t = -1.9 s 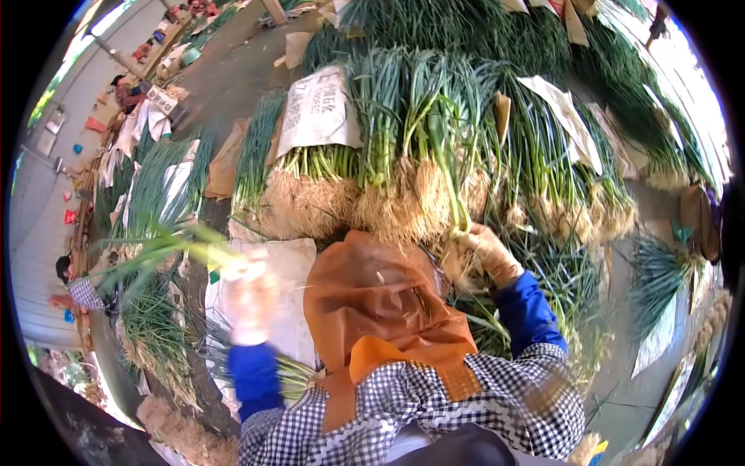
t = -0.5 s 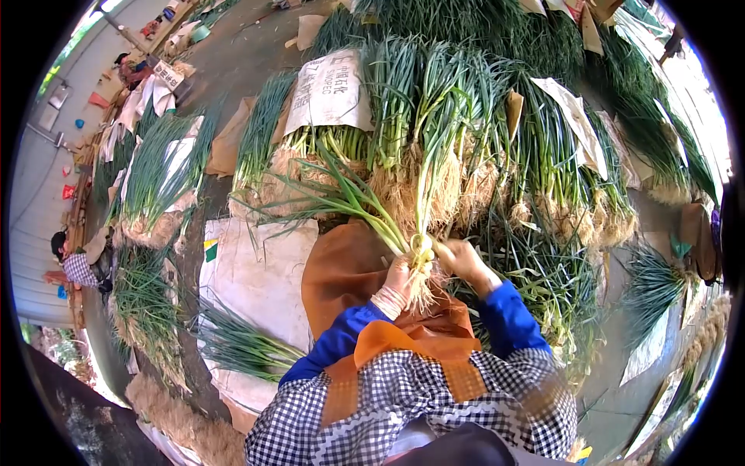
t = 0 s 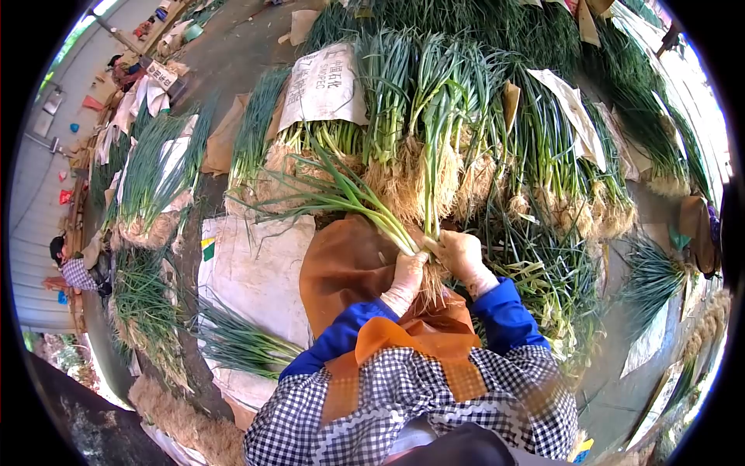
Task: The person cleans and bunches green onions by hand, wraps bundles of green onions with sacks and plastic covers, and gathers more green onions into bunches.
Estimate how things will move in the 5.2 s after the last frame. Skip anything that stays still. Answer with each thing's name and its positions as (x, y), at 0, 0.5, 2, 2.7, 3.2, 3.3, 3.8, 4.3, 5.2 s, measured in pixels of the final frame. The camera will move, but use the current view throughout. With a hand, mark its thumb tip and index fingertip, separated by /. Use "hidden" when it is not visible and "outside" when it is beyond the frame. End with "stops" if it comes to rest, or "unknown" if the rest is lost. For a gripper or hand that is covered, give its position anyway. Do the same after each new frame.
bunch of green onions: (372, 212) (376, 213) (352, 200) (374, 214) (375, 210) (373, 210) (375, 212) (373, 209) (363, 159)
green onion with roots: hidden hidden (470, 172) (451, 196) (458, 188) (454, 186) hidden hidden hidden
left hand: (426, 252)/(426, 243) (437, 247)/(431, 248) (418, 230)/(414, 221) (442, 247)/(442, 243) (445, 249)/(443, 238) (442, 246)/(440, 237) (432, 251)/(434, 247) (423, 242)/(430, 237) (401, 210)/(407, 189)
right hand: (425, 244)/(444, 248) (463, 272)/(467, 250) (469, 215)/(459, 209) (464, 264)/(466, 271) (461, 236)/(459, 242) (504, 249)/(498, 255) (439, 202)/(429, 210) (492, 270)/(494, 278) (452, 147)/(454, 144)

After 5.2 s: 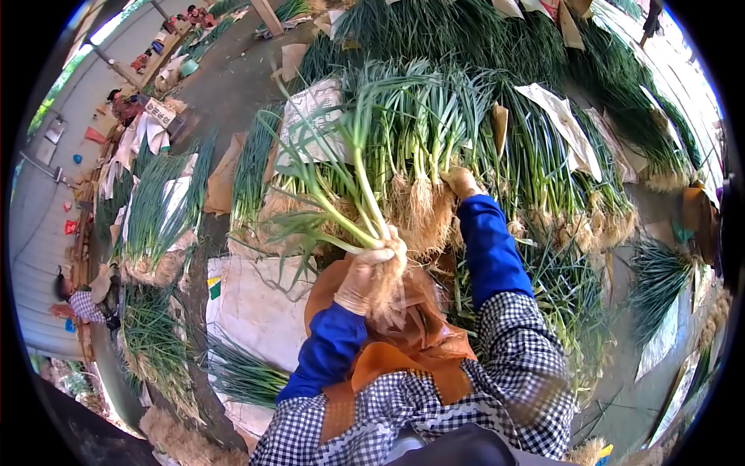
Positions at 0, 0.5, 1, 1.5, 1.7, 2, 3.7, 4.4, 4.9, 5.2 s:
bunch of green onions: (349, 210) (376, 249) (376, 251) (324, 207) (343, 227) (378, 246) (364, 252) (372, 247) (370, 249) (364, 247)
green onion with roots: (449, 151) (453, 216) (452, 225) hidden hidden hidden hidden hidden hidden hidden
green onion with roots: hidden hidden hidden (438, 151) (448, 178) (454, 217) (418, 211) (424, 215) (425, 217) (421, 208)
left hand: (388, 257)/(394, 235) (436, 291)/(436, 280) (434, 285)/(436, 278) (356, 275)/(365, 248) (397, 267)/(402, 251) (438, 286)/(440, 274) (418, 286)/(430, 272) (422, 281)/(427, 270) (424, 275)/(424, 269) (419, 273)/(419, 265)
right hand: (443, 179)/(445, 177) (442, 249)/(445, 251) (486, 294)/(488, 305) (431, 175)/(441, 176) (444, 206)/(439, 218) (448, 249)/(447, 254) (429, 218)/(423, 217) (447, 236)/(442, 243) (461, 274)/(455, 289) (417, 212)/(409, 220)

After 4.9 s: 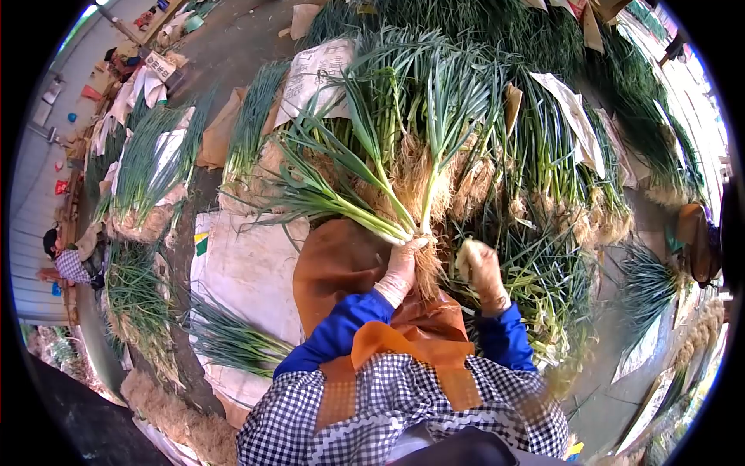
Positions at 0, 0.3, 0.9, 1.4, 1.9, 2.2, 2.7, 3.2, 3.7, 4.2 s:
bunch of green onions: (372, 207) (367, 205) (372, 206) (374, 204) (329, 130) (350, 184) (366, 207) (366, 206) (368, 207) (373, 207)
green onion with roots: hidden hidden hidden hidden (437, 113) (457, 163) (448, 182) (449, 178) (449, 180) (455, 183)
left hand: (426, 241)/(427, 234) (421, 237)/(421, 229) (422, 236)/(423, 228) (421, 238)/(424, 232) (340, 188)/(355, 154) (408, 235)/(415, 219) (432, 258)/(432, 243) (434, 256)/(433, 240) (434, 254)/(434, 242) (432, 254)/(439, 234)
right hand: (466, 242)/(459, 257) (426, 175)/(416, 182) (481, 281)/(493, 282) (423, 305)/(429, 299) (433, 138)/(444, 142) (454, 204)/(444, 197) (445, 193)/(454, 198) (449, 196)/(456, 189) (446, 210)/(441, 202) (474, 222)/(469, 227)

